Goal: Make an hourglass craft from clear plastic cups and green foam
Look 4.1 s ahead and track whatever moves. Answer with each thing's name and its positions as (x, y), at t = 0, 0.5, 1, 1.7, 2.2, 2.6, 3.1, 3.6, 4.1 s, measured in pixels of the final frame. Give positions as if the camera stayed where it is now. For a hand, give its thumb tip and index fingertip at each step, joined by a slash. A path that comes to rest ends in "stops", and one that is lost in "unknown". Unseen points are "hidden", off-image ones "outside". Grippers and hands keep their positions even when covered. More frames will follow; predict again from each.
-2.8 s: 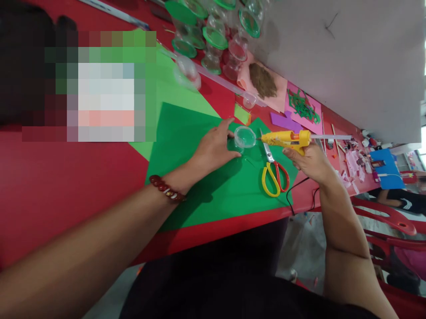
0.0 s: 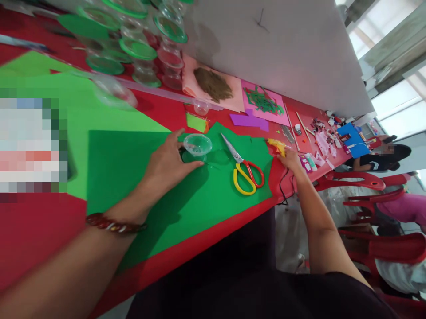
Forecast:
yellow hot glue gun: (278, 146) (284, 137) (285, 142) stops
clear plastic cup hourglass: (196, 148) (194, 147) (194, 147) (199, 146) (191, 156) (189, 156) (190, 154) (192, 152) (193, 149)
small green foam piece: (256, 148) (256, 148) (256, 149) (233, 125) (199, 143) (196, 143) (195, 143) (195, 144) (216, 149)
left hand: (200, 159)/(181, 131) (202, 157)/(180, 131) (202, 158)/(181, 132) (202, 163)/(186, 131) (202, 163)/(188, 142) (202, 163)/(185, 148) (201, 163)/(187, 147) (202, 163)/(186, 147) (213, 161)/(199, 146)
right hand: (281, 153)/(284, 151) (282, 144)/(285, 143) (255, 145)/(261, 144) (240, 116)/(239, 122) (202, 123)/(207, 128) (197, 139)/(196, 128) (176, 176)/(175, 136) (182, 181)/(177, 135) (210, 138)/(206, 132)

